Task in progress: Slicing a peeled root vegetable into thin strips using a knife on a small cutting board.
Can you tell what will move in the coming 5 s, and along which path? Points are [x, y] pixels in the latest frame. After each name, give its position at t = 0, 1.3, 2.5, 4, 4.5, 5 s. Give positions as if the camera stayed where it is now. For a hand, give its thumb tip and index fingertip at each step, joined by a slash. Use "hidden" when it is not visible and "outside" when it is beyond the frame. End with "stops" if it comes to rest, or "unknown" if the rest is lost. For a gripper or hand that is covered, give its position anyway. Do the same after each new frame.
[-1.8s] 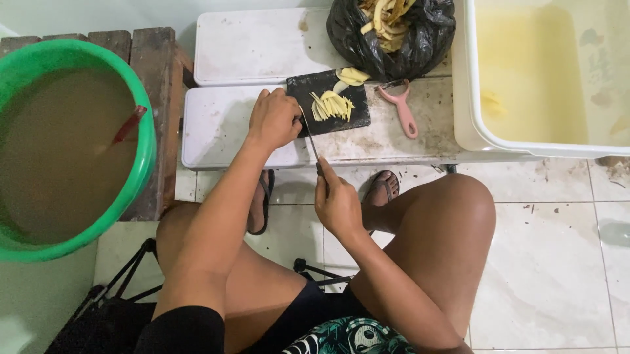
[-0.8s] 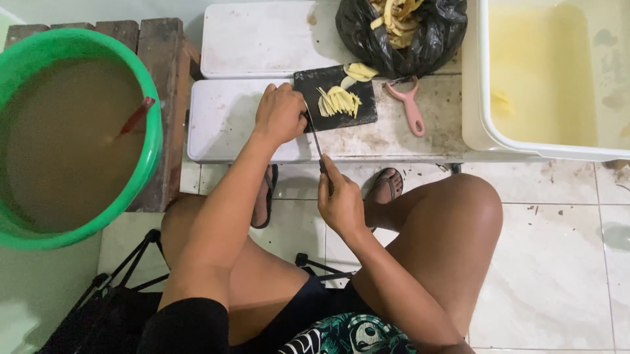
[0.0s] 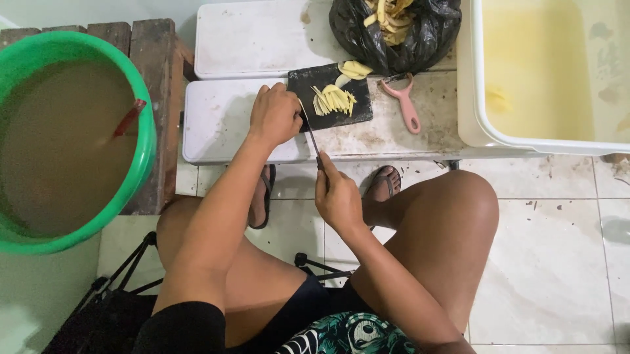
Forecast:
kitchen knife with dark handle: [315, 145] [311, 145] [316, 149] [348, 151] [371, 140] [328, 145]
left hand: [296, 116]/[295, 117] [284, 117]/[287, 114] [275, 109]/[283, 105] [312, 107]/[321, 100] [328, 92]/[329, 88] [287, 58]/[295, 62]
right hand: [323, 175]/[322, 154] [319, 178]/[319, 157] [329, 181]/[324, 161] [357, 181]/[356, 159] [382, 168]/[380, 153] [338, 172]/[339, 155]

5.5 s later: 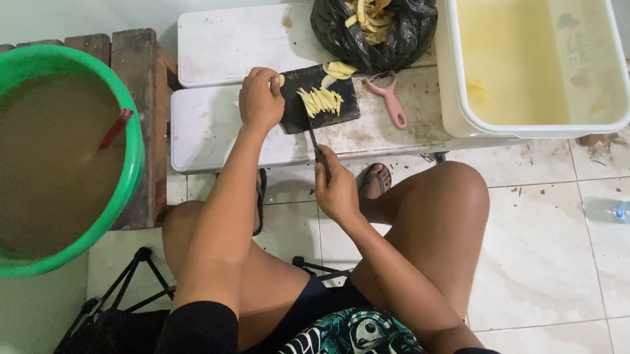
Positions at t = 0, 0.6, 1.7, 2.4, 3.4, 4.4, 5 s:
kitchen knife with dark handle: [314, 141] [332, 135] [317, 142] [316, 146] [314, 143] [318, 152] [311, 143]
pile of thin yellow vegetable strips: [321, 101] [332, 96] stops
small yellow vegetable slice: [281, 81] [290, 90] hidden [297, 110] stops
left hand: [275, 79]/[279, 82] [285, 86]/[288, 92] [293, 107]/[291, 105] [295, 115]/[294, 118] [294, 114]/[295, 117] [296, 111]/[299, 112] [295, 115]/[296, 116]
right hand: [321, 166]/[320, 148] [336, 168]/[339, 148] [327, 173]/[325, 152] [325, 174]/[324, 154] [320, 174]/[321, 151] [326, 183]/[326, 160] [319, 176]/[319, 151]

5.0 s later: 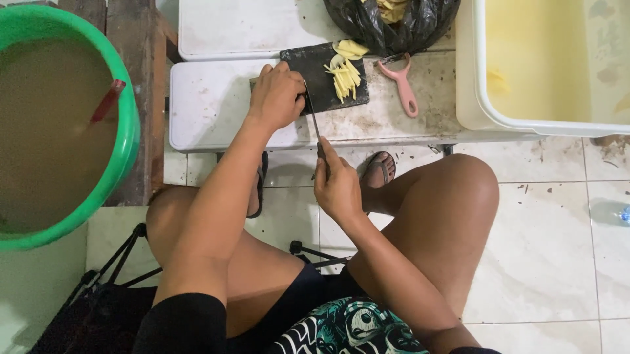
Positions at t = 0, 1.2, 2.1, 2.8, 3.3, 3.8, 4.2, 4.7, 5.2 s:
kitchen knife with dark handle: [316, 128] [317, 131] [317, 130] [314, 131] [313, 127] [324, 137] [313, 132] [339, 132] [340, 136]
small yellow vegetable slice: [304, 90] [301, 90] [303, 87] [301, 86] [300, 85] [308, 91] [299, 89] [327, 89] hidden
left hand: [301, 96]/[301, 98] [297, 95]/[295, 96] [300, 94]/[295, 100] [292, 94]/[292, 95] [296, 96]/[296, 98] [296, 100]/[298, 101] [279, 88]/[286, 86] [310, 102]/[320, 96] [336, 106]/[329, 96]
right hand: [322, 163]/[323, 136] [325, 165]/[324, 143] [322, 163]/[323, 141] [322, 165]/[321, 142] [320, 162]/[319, 139] [332, 172]/[332, 149] [324, 167]/[321, 143] [341, 164]/[341, 142] [341, 166]/[340, 142]

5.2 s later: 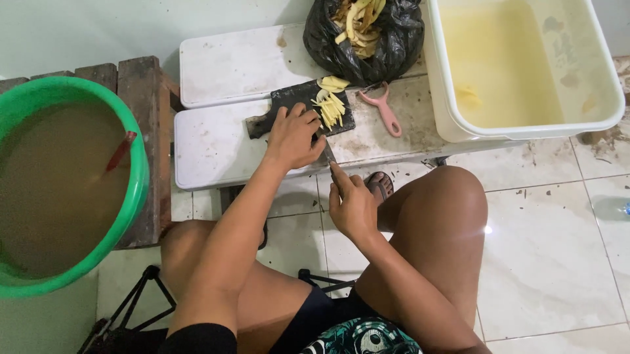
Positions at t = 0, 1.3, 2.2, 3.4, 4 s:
kitchen knife with dark handle: [331, 159] [388, 130] [326, 160] [375, 134] [375, 134]
left hand: [324, 134]/[318, 125] [332, 77]/[331, 79] [292, 121]/[292, 116] [340, 80]/[331, 75] [335, 83]/[336, 85]
right hand: [335, 187]/[332, 165] [403, 158]/[398, 134] [339, 182]/[337, 165] [386, 162]/[384, 141] [386, 163]/[385, 144]

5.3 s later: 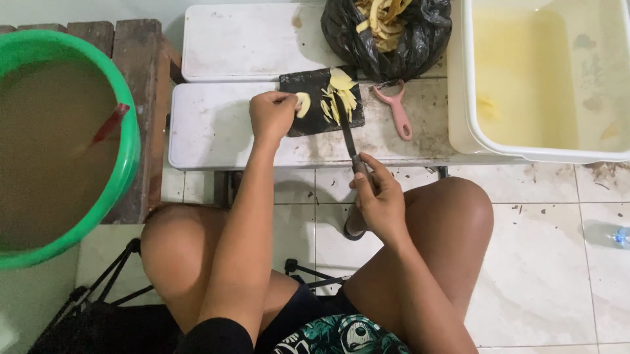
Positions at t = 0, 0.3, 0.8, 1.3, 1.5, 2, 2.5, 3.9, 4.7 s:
kitchen knife with dark handle: [350, 146] [329, 156] [304, 147] [303, 147] [314, 142] [316, 145] [314, 146] [328, 152] [314, 149]
round yellow vegetable slice: [302, 104] [293, 109] [291, 112] [283, 112] [286, 110] [299, 117] stops
half-moon yellow vegetable slice: hidden hidden hidden [296, 111] [306, 107] [313, 105] stops
left hand: [294, 102]/[298, 100] [281, 114]/[279, 109] [280, 118]/[278, 112] [281, 119]/[279, 112] [283, 112]/[282, 106] [287, 119]/[286, 115] [292, 119]/[292, 115] [290, 131]/[293, 123] [288, 124]/[290, 122]
right hand: [362, 177]/[362, 156] [340, 181]/[340, 161] [311, 171]/[310, 152] [312, 173]/[311, 155] [321, 169]/[323, 150] [326, 170]/[326, 151] [326, 172]/[322, 153] [337, 179]/[333, 157] [326, 176]/[322, 157]

